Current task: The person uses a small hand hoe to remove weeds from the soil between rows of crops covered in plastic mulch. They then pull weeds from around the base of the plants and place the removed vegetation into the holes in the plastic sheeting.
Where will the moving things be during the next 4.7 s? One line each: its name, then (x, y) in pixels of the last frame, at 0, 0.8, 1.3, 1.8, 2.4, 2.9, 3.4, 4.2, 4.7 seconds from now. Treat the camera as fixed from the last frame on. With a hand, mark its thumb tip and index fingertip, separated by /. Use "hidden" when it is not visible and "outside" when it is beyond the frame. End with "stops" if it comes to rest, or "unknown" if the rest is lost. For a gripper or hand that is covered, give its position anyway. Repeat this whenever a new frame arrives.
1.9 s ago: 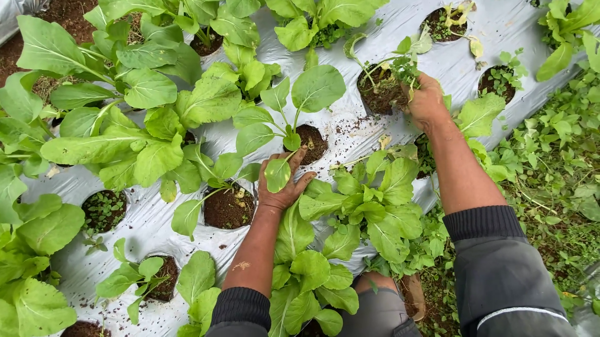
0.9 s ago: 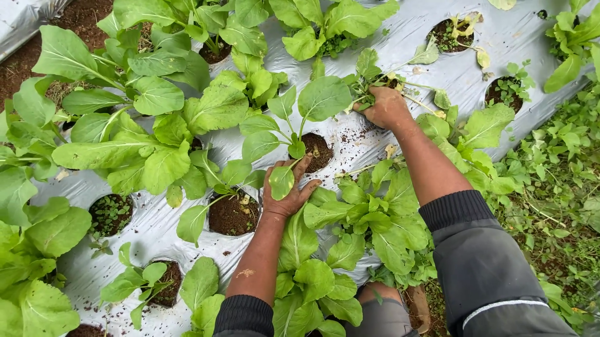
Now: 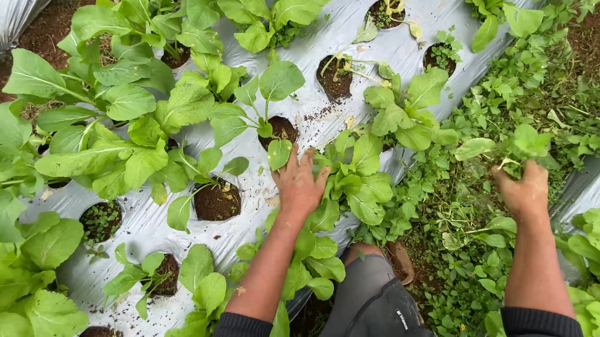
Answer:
left hand: (330, 169)/(313, 153) (349, 305)/(344, 277) (288, 289)/(287, 258) (268, 287)/(275, 259) (266, 285)/(275, 255) (271, 283)/(277, 254) (271, 288)/(275, 257) (270, 264)/(257, 236) (227, 301)/(235, 265)
right hand: (491, 172)/(529, 162) (360, 251)/(363, 241) (326, 265)/(325, 254) (301, 264)/(298, 261) (306, 268)/(305, 265) (284, 271)/(294, 261) (326, 254)/(328, 251) (318, 248)/(319, 236) (284, 245)/(280, 243)

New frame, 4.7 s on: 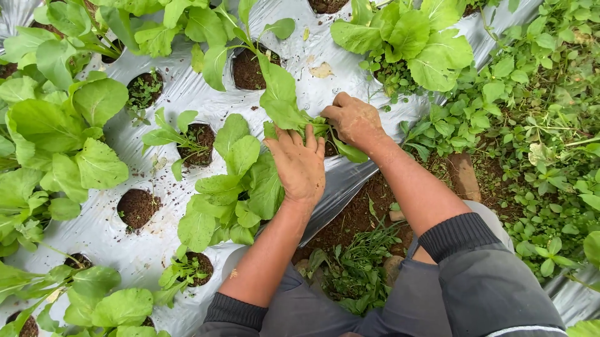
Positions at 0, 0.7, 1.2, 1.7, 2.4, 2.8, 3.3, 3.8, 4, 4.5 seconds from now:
left hand: (262, 140)/(273, 118) (419, 147)/(420, 111) (475, 181)/(435, 156) (477, 165)/(445, 142) (401, 97)/(402, 102) (403, 96)/(410, 89) (405, 50)/(402, 36) (408, 34)/(398, 15) (403, 30)/(393, 16) (400, 29)/(393, 19)
right hand: (329, 119)/(324, 115) (398, 126)/(399, 108) (418, 106)/(420, 92) (452, 111)/(456, 101) (434, 122)/(451, 132) (442, 113)/(459, 121) (457, 52)/(459, 31) (426, 94)/(441, 86) (423, 78)/(427, 69) (416, 84)/(421, 81)

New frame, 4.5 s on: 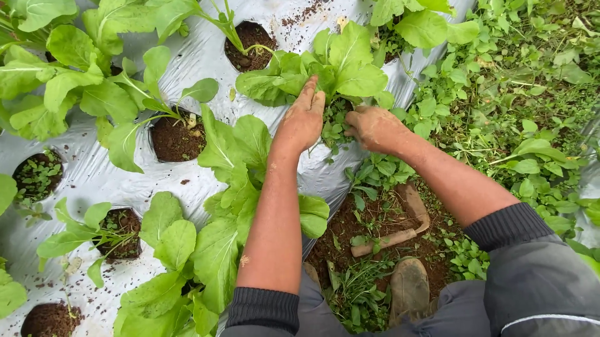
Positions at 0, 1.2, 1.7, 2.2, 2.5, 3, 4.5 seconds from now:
clump of small-leaved weeds: (337, 128) (341, 136) (338, 132) (341, 132) (342, 127) (339, 123) (324, 117)
left hand: (321, 94)/(314, 79) (323, 94)/(317, 82) (324, 92)/(317, 81) (326, 95)/(321, 83) (329, 96)/(323, 84) (326, 93)/(321, 84) (318, 78)/(317, 70)
right hand: (349, 130)/(352, 127) (368, 136)/(342, 119) (361, 126)/(339, 118) (374, 132)/(354, 128) (364, 125)/(351, 121) (353, 120)/(339, 107) (333, 127)/(325, 116)

